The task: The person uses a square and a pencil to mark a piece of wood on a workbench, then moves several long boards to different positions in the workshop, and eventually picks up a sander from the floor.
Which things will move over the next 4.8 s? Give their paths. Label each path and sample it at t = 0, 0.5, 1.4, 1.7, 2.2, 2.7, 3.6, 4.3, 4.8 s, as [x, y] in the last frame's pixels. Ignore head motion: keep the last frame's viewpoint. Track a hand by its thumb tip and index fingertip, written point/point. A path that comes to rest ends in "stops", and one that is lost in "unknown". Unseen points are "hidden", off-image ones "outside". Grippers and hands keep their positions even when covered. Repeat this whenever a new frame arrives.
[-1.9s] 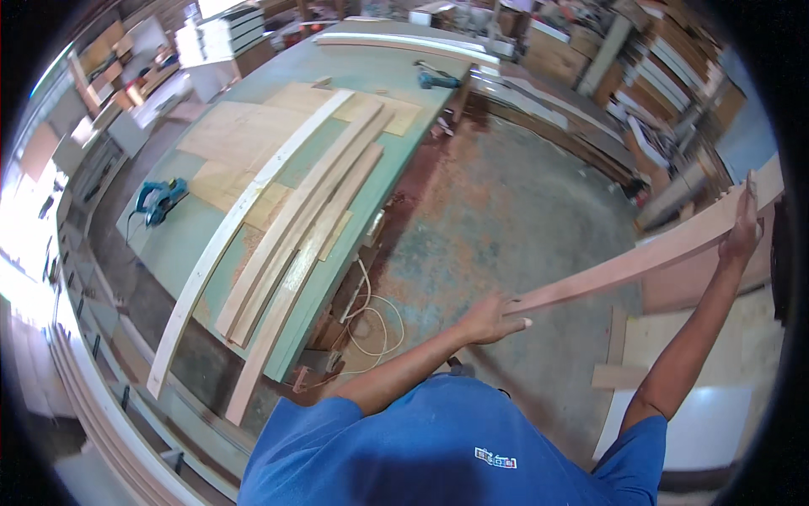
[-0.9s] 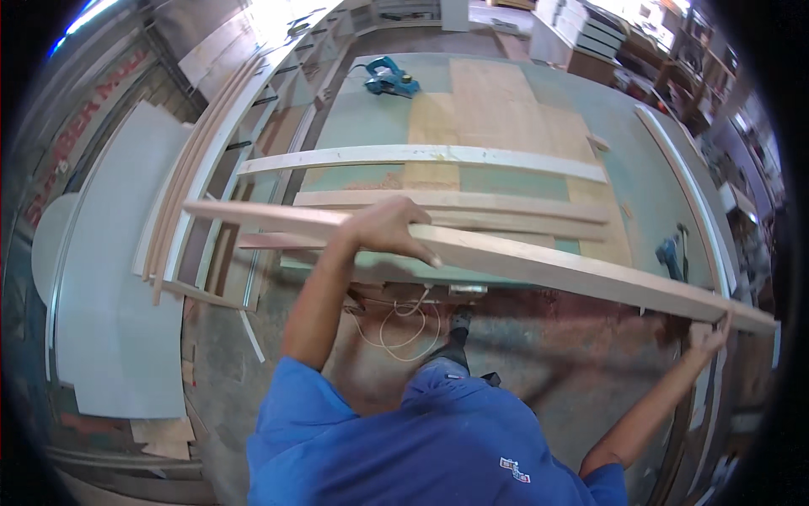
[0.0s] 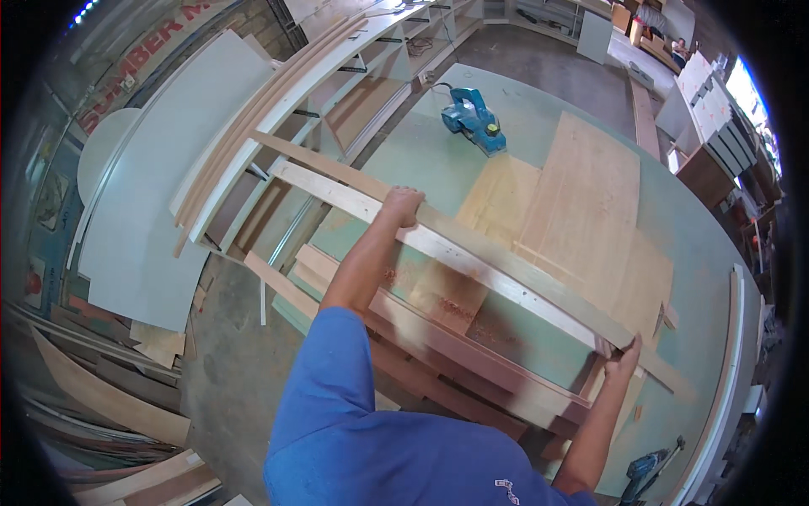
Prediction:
long light-brown wooden strip: [468, 240] [538, 269] [548, 281] [549, 282] [567, 289] [593, 303] stops
left hand: [415, 219]/[421, 203] [421, 224]/[426, 202] [482, 261]/[485, 235] [474, 257]/[476, 232] [585, 324]/[592, 296] [606, 334]/[614, 312] [603, 332]/[610, 312] [599, 330]/[613, 307] [558, 343]/[583, 292]
right hand: [641, 336]/[629, 328] [604, 290]/[591, 295] [651, 354]/[650, 355] [646, 354]/[645, 354] [643, 353]/[641, 351] [643, 361]/[642, 354] [642, 362]/[640, 354] [626, 336]/[636, 327] [620, 328]/[621, 326]

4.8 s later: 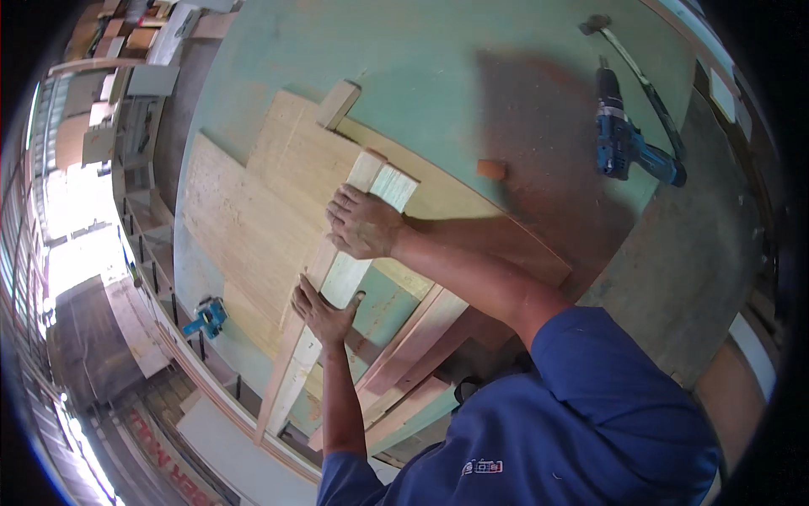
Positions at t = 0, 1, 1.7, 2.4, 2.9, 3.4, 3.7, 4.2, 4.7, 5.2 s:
long light-brown wooden strip: [310, 281] [286, 331] [289, 332] [287, 322] [295, 305] [295, 304] [293, 301] [291, 299] [288, 297] [288, 288]
plywood sled with long white fence board: [335, 288] [335, 288] [335, 288] [335, 288] [349, 265] [348, 263] [346, 261] [346, 260] [344, 258] [347, 253]
left hand: [364, 296]/[303, 275] [355, 442]/[356, 441] [410, 411]/[413, 391] [342, 343]/[291, 340] [342, 318]/[288, 303] [341, 316]/[288, 301] [339, 314]/[286, 299] [337, 313]/[283, 298] [334, 311]/[281, 296] [330, 307]/[276, 292]
right hand: [334, 237]/[341, 216] [341, 210]/[334, 187] [342, 217]/[339, 192] [334, 232]/[335, 198] [341, 226]/[337, 196] [339, 224]/[334, 194] [337, 222]/[333, 193] [336, 220]/[331, 190] [333, 217]/[328, 186] unknown

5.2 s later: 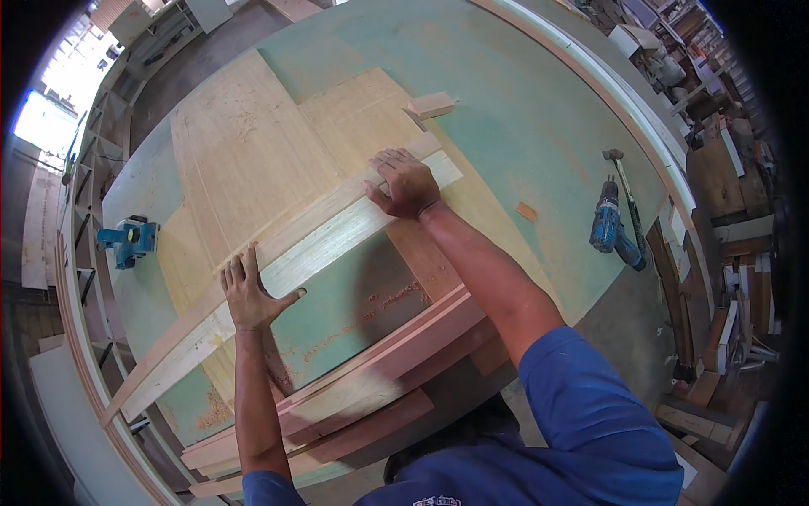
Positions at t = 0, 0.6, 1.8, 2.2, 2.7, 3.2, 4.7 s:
long light-brown wooden strip: [265, 248] [264, 244] [264, 227] [263, 221] [261, 216] [261, 213] [211, 330]
plywood sled with long white fence board: [292, 268] [289, 263] [289, 255] [286, 252] [283, 248] [282, 233] [234, 311]
left hand: [300, 293]/[251, 244] [297, 288]/[247, 240] [289, 276]/[243, 227] [286, 272]/[241, 223] [282, 265]/[238, 216] [280, 258]/[236, 212] [330, 481]/[338, 466]

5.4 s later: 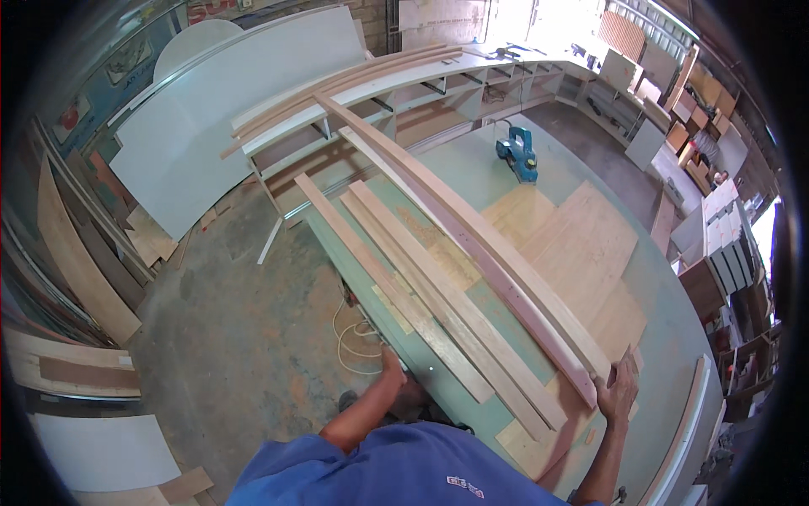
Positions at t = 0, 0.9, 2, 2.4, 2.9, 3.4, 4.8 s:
long light-brown wooden strip: [474, 221] [382, 267] [261, 146] [220, 150] [280, 114] [307, 97] [389, 98]
left hand: [383, 340]/[403, 340] [351, 301]/[366, 306] [245, 130]/[254, 120] [153, 140]/[164, 146] [198, 150]/[205, 154] [207, 164]/[216, 172] [291, 149]/[290, 154]
right hand: [596, 378]/[614, 370] [451, 480]/[477, 487] [407, 377]/[439, 378] [428, 186]/[458, 178] [248, 120]/[250, 123] [282, 96]/[279, 106] [394, 93]/[407, 97]

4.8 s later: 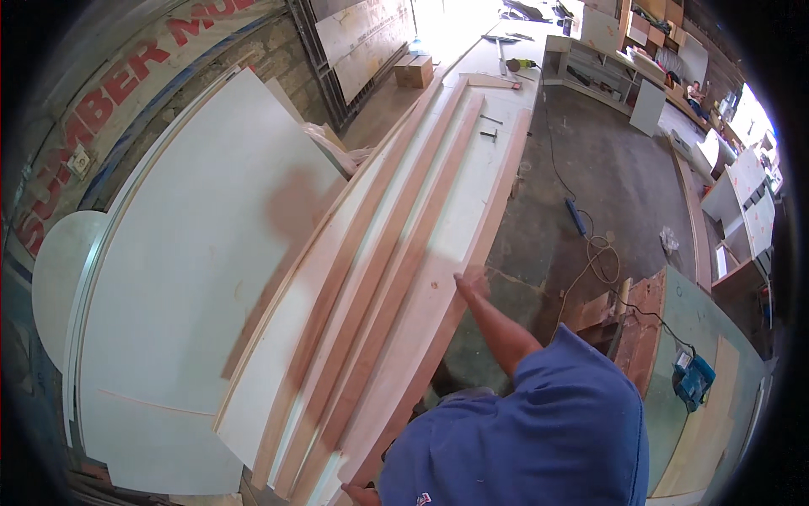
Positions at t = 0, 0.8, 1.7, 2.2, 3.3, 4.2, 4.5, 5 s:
long light-brown wooden strip: [459, 293] [422, 369] [413, 383] [442, 315] [451, 307] [448, 308] [450, 306] [456, 304]
left hand: [364, 471]/[363, 468] [350, 505]/outside outside outside [329, 467]/[333, 471] [332, 471]/[335, 474] stops
right hand: [458, 274]/[482, 270] [458, 250]/[465, 251] [455, 258]/[458, 262] [450, 276]/[459, 273] [448, 285]/[469, 282] [446, 285]/[464, 286] [448, 284]/[469, 281] [450, 283]/[469, 281]

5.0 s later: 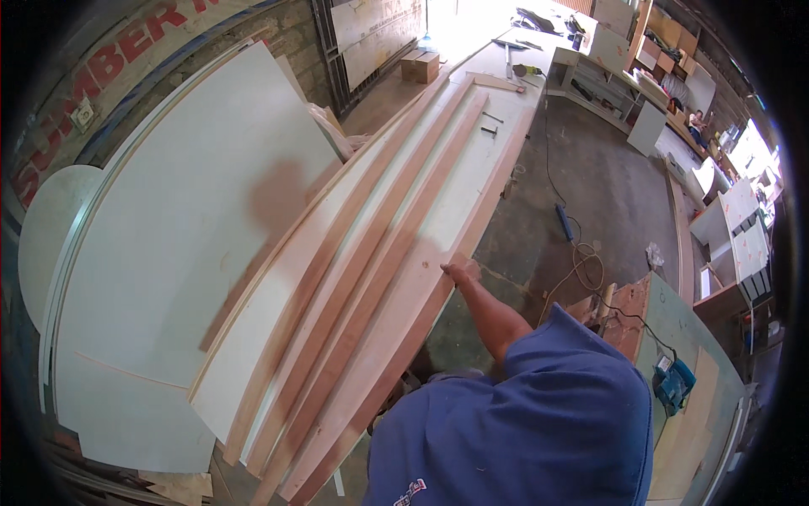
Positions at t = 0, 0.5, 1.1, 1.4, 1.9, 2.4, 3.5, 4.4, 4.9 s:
long light-brown wooden strip: [442, 288] [406, 339] [407, 350] [409, 352] [402, 357] [425, 315] [497, 168] [515, 138] [519, 130]
left hand: [303, 457]/[305, 459] [291, 502]/[294, 499] [302, 497]/[306, 496] [303, 497]/[306, 494] [296, 490]/[301, 484] [300, 470]/[292, 475] [501, 167]/[486, 157] [516, 117]/[500, 115] [522, 130]/[510, 120]
right hand: [438, 268]/[457, 268] [431, 263]/[439, 266] [442, 263]/[451, 264] [442, 263]/[451, 262] [440, 264]/[450, 263] [442, 272]/[449, 281] [565, 299]/[564, 306] [584, 205]/[587, 210] [585, 146]/[587, 150]

